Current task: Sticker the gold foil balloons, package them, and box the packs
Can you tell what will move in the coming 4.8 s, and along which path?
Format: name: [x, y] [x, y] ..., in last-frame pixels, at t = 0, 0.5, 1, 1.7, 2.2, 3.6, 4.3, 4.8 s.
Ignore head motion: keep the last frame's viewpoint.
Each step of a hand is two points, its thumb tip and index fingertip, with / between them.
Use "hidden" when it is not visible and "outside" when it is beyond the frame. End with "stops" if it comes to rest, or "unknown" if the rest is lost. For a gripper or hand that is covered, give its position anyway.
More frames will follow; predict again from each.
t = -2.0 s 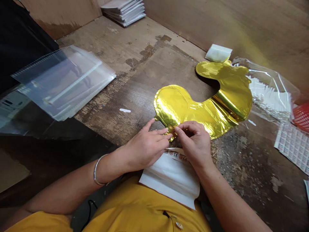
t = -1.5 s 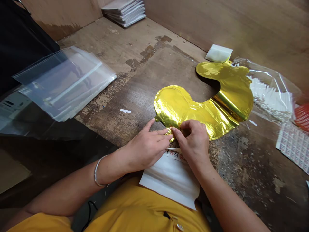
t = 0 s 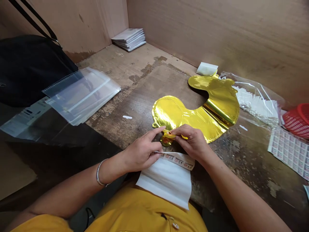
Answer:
white sticker backing sheet: [167, 179] [168, 179] [170, 179] [172, 175] [179, 179] [168, 180] [169, 178] [166, 178]
gold foil balloon: [196, 121] [198, 118] [198, 116] [220, 93] stops
left hand: [158, 153]/[161, 154] [164, 153]/[164, 153] [166, 151]/[165, 152] [166, 149]/[167, 151] [174, 156]/[170, 158] [172, 161]/[169, 167] [172, 159]/[166, 166] [172, 158]/[167, 166]
right hand: [173, 135]/[170, 135] [176, 124]/[184, 134] [186, 134]/[182, 130] [233, 111]/[229, 107] [197, 158]/[199, 158] [173, 161]/[170, 159] [174, 158]/[172, 152] [174, 160]/[169, 157]

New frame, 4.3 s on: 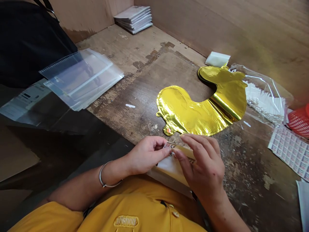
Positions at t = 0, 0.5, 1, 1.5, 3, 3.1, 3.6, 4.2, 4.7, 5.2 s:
left hand: [175, 149]/[168, 156] [176, 148]/[169, 156] [170, 140]/[164, 155] [175, 140]/[165, 156] [172, 149]/[166, 159] [172, 149]/[166, 159] [176, 152]/[171, 158] [163, 143]/[168, 142] stops
right hand: [178, 148]/[176, 142] [176, 150]/[173, 147] [174, 150]/[172, 146] [176, 148]/[174, 146] [181, 148]/[177, 145] [180, 148]/[178, 144] [176, 153]/[171, 150] [180, 120]/[180, 123] [176, 123]/[176, 127] [175, 123]/[175, 127]

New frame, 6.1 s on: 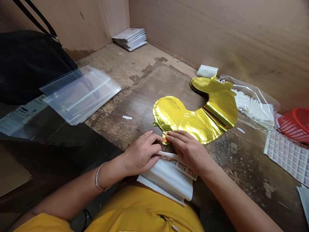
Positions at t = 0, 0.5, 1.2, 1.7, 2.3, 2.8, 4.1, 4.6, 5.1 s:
white sticker backing sheet: [169, 177] [171, 177] [172, 176] [171, 173] [200, 167] [203, 190] [209, 191] [204, 196] [207, 212]
gold foil balloon: [196, 122] [197, 120] [192, 121] [225, 90] [221, 97] stops
left hand: [158, 154]/[159, 155] [159, 153]/[161, 154] [166, 150]/[167, 150] [165, 150]/[171, 151] [186, 156]/[181, 152] [185, 178]/[178, 174] [192, 194]/[191, 188] [185, 192]/[188, 181] [189, 186]/[178, 185]
right hand: [172, 144]/[165, 139] [174, 130]/[181, 138] [182, 136]/[184, 128] [242, 80]/[247, 88] [261, 194]/[241, 181] [252, 207]/[250, 196] [239, 211]/[249, 200] [228, 212]/[232, 208] [244, 212]/[243, 220]

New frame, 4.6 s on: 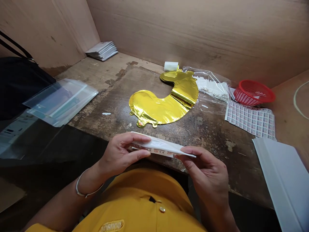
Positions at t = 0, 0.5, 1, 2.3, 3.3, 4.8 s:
white sticker backing sheet: [162, 148] [161, 156] [155, 153] [141, 152] [143, 147] [139, 149]
left hand: [147, 149]/[149, 141] [147, 142]/[141, 146] [139, 134]/[133, 142] [150, 139]/[152, 141] [141, 131]/[142, 133] [136, 135]/[140, 137]
right hand: [180, 155]/[181, 152] [186, 149]/[186, 155] [177, 145]/[177, 148] [161, 137]/[157, 132] [163, 117]/[163, 116] [145, 116]/[145, 119]

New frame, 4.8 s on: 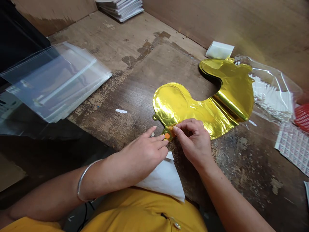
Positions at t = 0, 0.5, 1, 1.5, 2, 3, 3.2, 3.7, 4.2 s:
white sticker backing sheet: [164, 178] [164, 177] [161, 178] [162, 176] [161, 175] [161, 174] [162, 172] [160, 173] [171, 180]
gold foil balloon: [204, 113] [204, 113] [204, 113] [205, 113] [205, 113] [198, 112] [199, 111] [241, 83] [236, 81]
left hand: [161, 153]/[164, 155] [161, 152]/[163, 155] [160, 153]/[164, 154] [157, 149]/[157, 150] [157, 147]/[157, 148] [165, 144]/[164, 147] [166, 144]/[164, 148] [165, 144]/[168, 148] [178, 158]/[178, 158]
right hand: [175, 126]/[174, 130] [172, 127]/[174, 129] [180, 134]/[171, 128] [168, 138]/[164, 132] [173, 129]/[170, 131] [178, 127]/[182, 116] [192, 126]/[187, 123] [283, 54]/[273, 64] [187, 163]/[183, 159]

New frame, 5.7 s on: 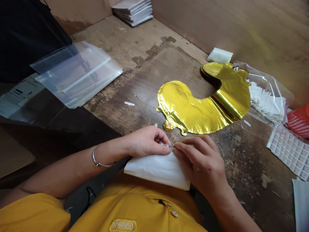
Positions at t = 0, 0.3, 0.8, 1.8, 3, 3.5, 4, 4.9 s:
white sticker backing sheet: [159, 168] [160, 169] [161, 166] [162, 156] [160, 157] [160, 158] stops
left hand: [173, 152]/[170, 151] [173, 154]/[171, 152] [165, 149]/[167, 148] [162, 136]/[164, 140] [159, 136]/[160, 139] [158, 137]/[158, 139] [164, 133]/[164, 136] [166, 134]/[165, 136]
right hand: [177, 149]/[175, 146] [178, 152]/[174, 150] [196, 133]/[197, 135] [176, 118]/[176, 120] [174, 125]/[168, 123] [171, 122]/[168, 125] [179, 112]/[179, 121] [189, 121]/[186, 118]

